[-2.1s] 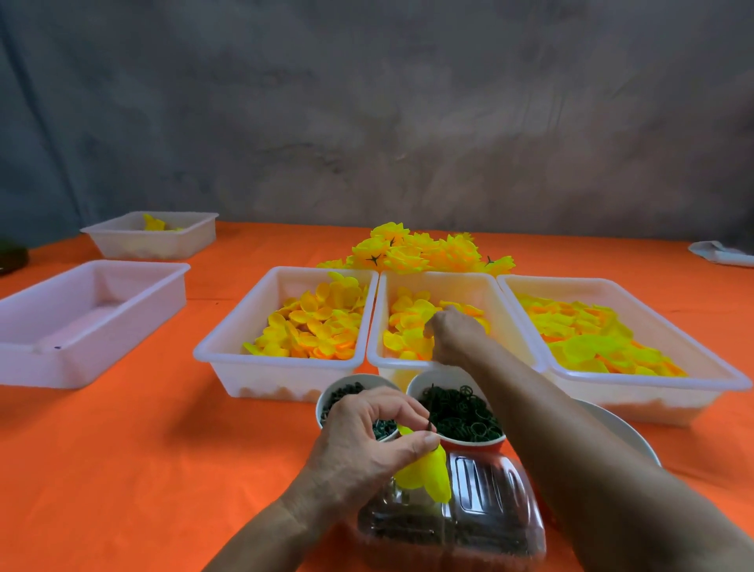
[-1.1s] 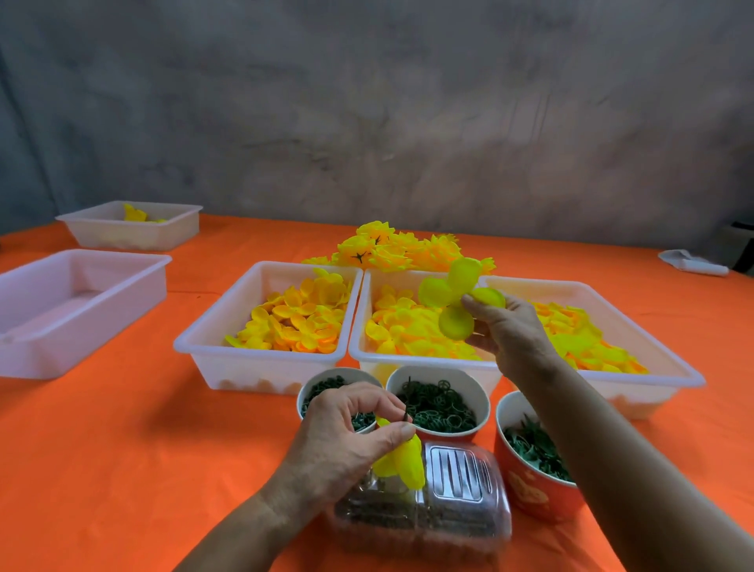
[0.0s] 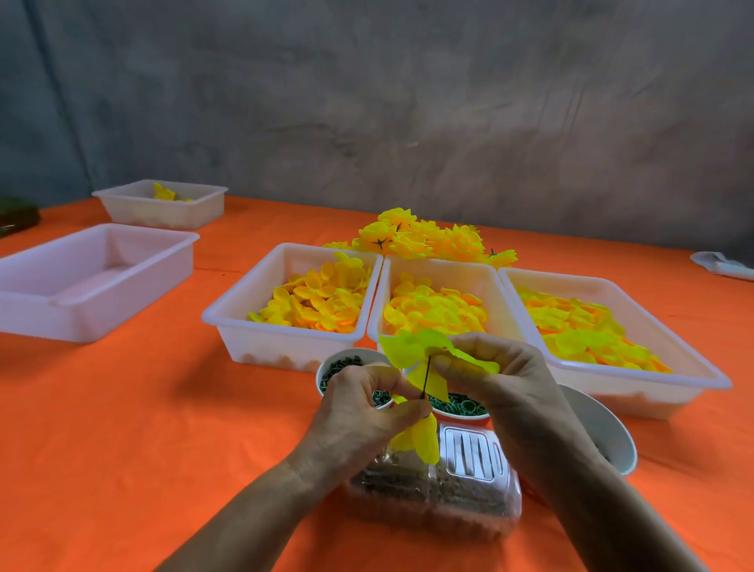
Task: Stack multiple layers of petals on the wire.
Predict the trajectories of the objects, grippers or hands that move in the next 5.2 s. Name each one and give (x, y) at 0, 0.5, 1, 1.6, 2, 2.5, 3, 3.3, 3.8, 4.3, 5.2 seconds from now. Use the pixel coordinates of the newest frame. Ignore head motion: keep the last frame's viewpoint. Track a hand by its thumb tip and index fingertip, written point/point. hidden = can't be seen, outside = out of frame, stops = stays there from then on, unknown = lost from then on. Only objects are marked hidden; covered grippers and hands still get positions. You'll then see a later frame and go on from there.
yellow rounded petal layer: (429, 354) (423, 375) (422, 383) (423, 391) (421, 405) (423, 418) (423, 422) (423, 422) (423, 428) stops
left hand: (436, 403)/(426, 399) (438, 401)/(433, 400) (436, 405)/(434, 389) (394, 387)/(393, 332) (410, 390)/(414, 371) (395, 412)/(407, 403) (405, 409)/(406, 411) (392, 421)/(404, 419) (449, 407)/(434, 394) (429, 407)/(423, 399) (430, 410)/(423, 404)
right hand: (434, 362)/(421, 352) (435, 373)/(418, 360) (445, 365)/(422, 352) (448, 389)/(429, 373) (442, 393)/(424, 391) (433, 404)/(424, 403) (450, 409)/(423, 407) (447, 415)/(423, 408) (440, 431)/(419, 406) (452, 438)/(435, 413) (485, 383)/(468, 373)

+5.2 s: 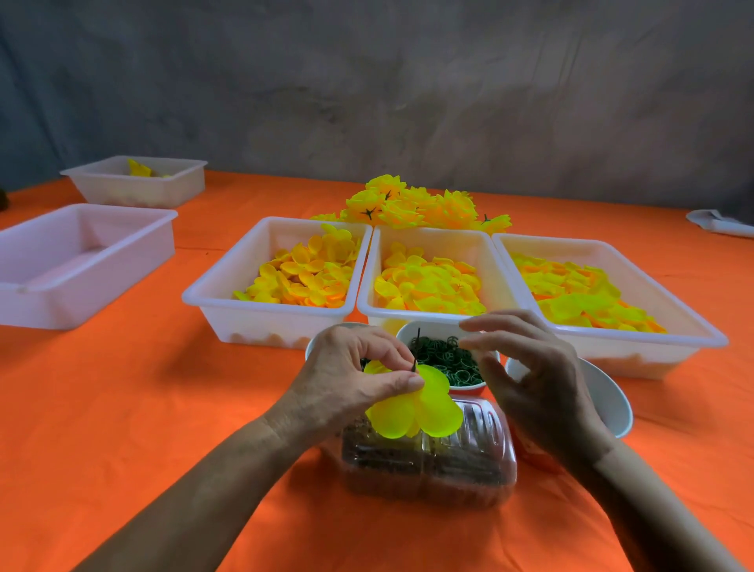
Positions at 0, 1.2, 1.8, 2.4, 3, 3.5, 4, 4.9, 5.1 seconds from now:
yellow rounded petal layer: (415, 402) (412, 402) (415, 403) (414, 405) (415, 407) (414, 407) (413, 407) (404, 421) (404, 421)
yellow rounded petal layer: hidden (454, 269) (480, 271) (452, 303) (429, 324) (421, 327) (415, 341) (402, 368) (406, 361)
left hand: (422, 382)/(414, 377) (421, 380)/(409, 379) (424, 381)/(409, 381) (421, 381)/(409, 379) (424, 379)/(414, 370) (425, 376)/(417, 371) (424, 378)/(418, 371) (404, 333)/(409, 354) (404, 339)/(406, 343)
right hand: (479, 352)/(461, 343) (451, 271)/(462, 258) (484, 268)/(489, 254) (448, 312)/(461, 294) (434, 336)/(428, 313) (428, 339)/(419, 317) (429, 349)/(410, 333) (438, 360)/(410, 348) (440, 362)/(429, 350)

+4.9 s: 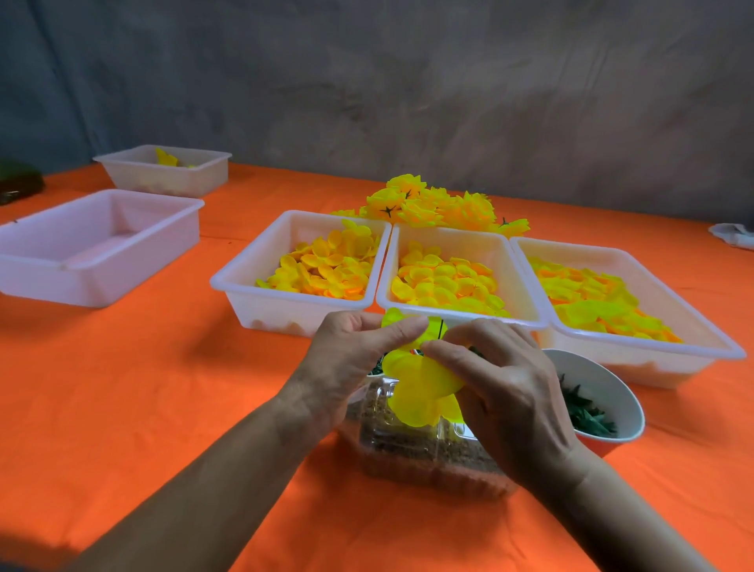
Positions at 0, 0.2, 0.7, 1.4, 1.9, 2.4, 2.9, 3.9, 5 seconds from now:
yellow rounded petal layer: (424, 357) (427, 353) (422, 369) (427, 379) (427, 379) (429, 376) (430, 376) (427, 391) (439, 390)
left hand: (427, 325)/(431, 344) (426, 331)/(427, 335) (422, 350)/(423, 352) (404, 332)/(400, 351) (397, 382)/(387, 380) (399, 390)/(391, 372) (397, 388)/(389, 374) (442, 360)/(442, 354) (454, 366)/(428, 370)
right hand: (459, 352)/(431, 339) (460, 355)/(449, 343) (451, 358)/(440, 366) (439, 369)/(438, 375) (450, 372)/(441, 366) (468, 364)/(455, 367) (460, 363)/(450, 362) (452, 371)/(428, 368) (557, 314)/(547, 297)

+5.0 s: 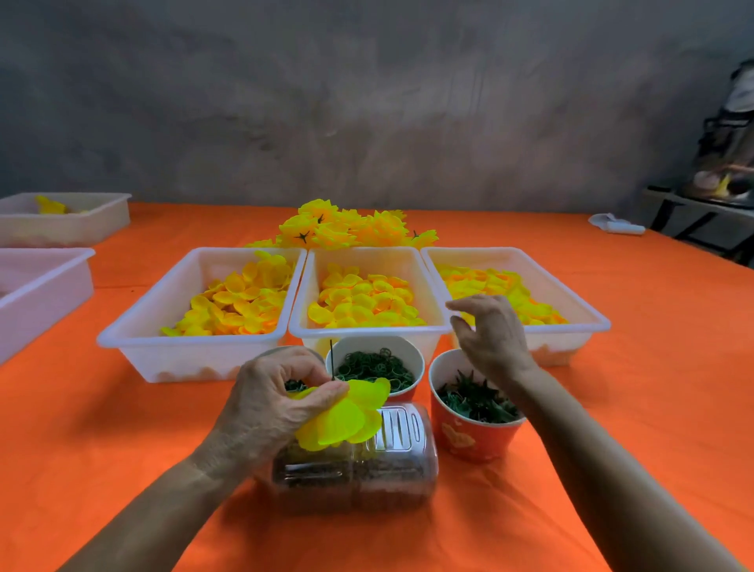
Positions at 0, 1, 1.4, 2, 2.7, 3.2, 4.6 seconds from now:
yellow rounded petal layer: (342, 412) (335, 404) (335, 405) (336, 406) (333, 406) (306, 416) (306, 416)
yellow square-tipped petal layer: hidden hidden (469, 294) (469, 268) (360, 302) (337, 302) (334, 320)
left hand: (353, 385)/(331, 393) (348, 382)/(332, 394) (352, 380)/(332, 391) (352, 380)/(331, 391) (345, 381)/(335, 387) (335, 306)/(306, 262) (332, 320)/(322, 308)
right hand: (455, 316)/(446, 301) (482, 311)/(480, 311) (476, 288)/(478, 288) (483, 259)/(484, 247) (365, 277)/(374, 277) (344, 279)/(350, 276) (329, 324)/(324, 313)

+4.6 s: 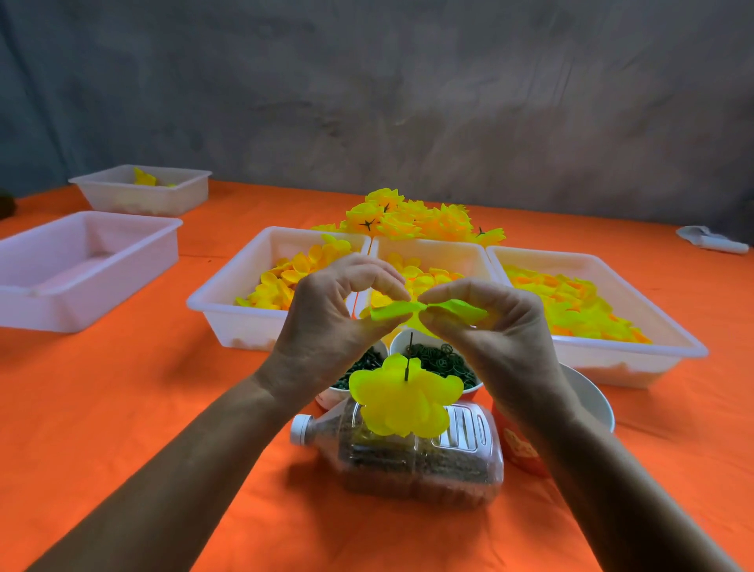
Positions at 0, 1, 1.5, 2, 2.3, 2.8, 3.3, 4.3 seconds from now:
yellow square-tipped petal layer: (422, 311) (414, 348) (406, 360) (406, 364) (405, 373) (405, 377) (405, 374) (404, 387)
left hand: (419, 311)/(410, 298) (408, 340)/(400, 328) (399, 361)/(391, 334) (384, 354)/(389, 349) (383, 360)/(389, 357) (371, 378)/(385, 366) (377, 374)/(386, 374) (371, 407)/(386, 395)
right hand: (415, 315)/(415, 303) (427, 349)/(421, 334) (424, 359)/(419, 343) (423, 364)/(418, 349) (432, 372)/(422, 364) (429, 392)/(417, 374) (433, 395)/(415, 382) (428, 417)/(413, 395)

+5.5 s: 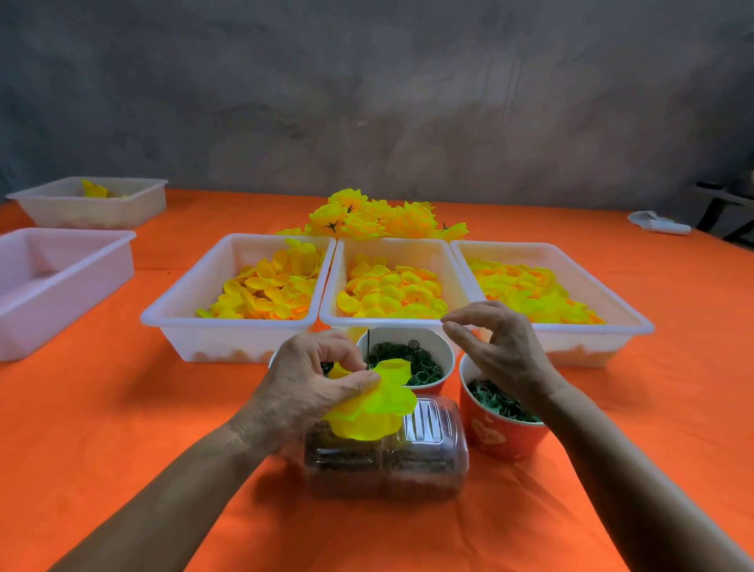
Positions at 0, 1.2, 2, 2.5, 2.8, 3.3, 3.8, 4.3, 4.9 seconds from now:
yellow square-tipped petal layer: hidden hidden (524, 275) (537, 249) (493, 242) (454, 276) (408, 298) (371, 316) (366, 329)
left hand: (376, 376)/(361, 382) (381, 374)/(363, 379) (378, 375)/(362, 379) (378, 376)/(361, 381) (382, 376)/(362, 379) (378, 374)/(363, 378) (381, 374)/(364, 375) (381, 375)/(373, 356) (379, 371)/(374, 349)
right hand: (443, 327)/(439, 324) (513, 305)/(502, 298) (508, 280)/(513, 289) (543, 252)/(541, 246) (513, 245)/(503, 235) (457, 269)/(438, 251) (409, 297)/(399, 280) (369, 321)/(360, 299) (361, 333)/(350, 316)

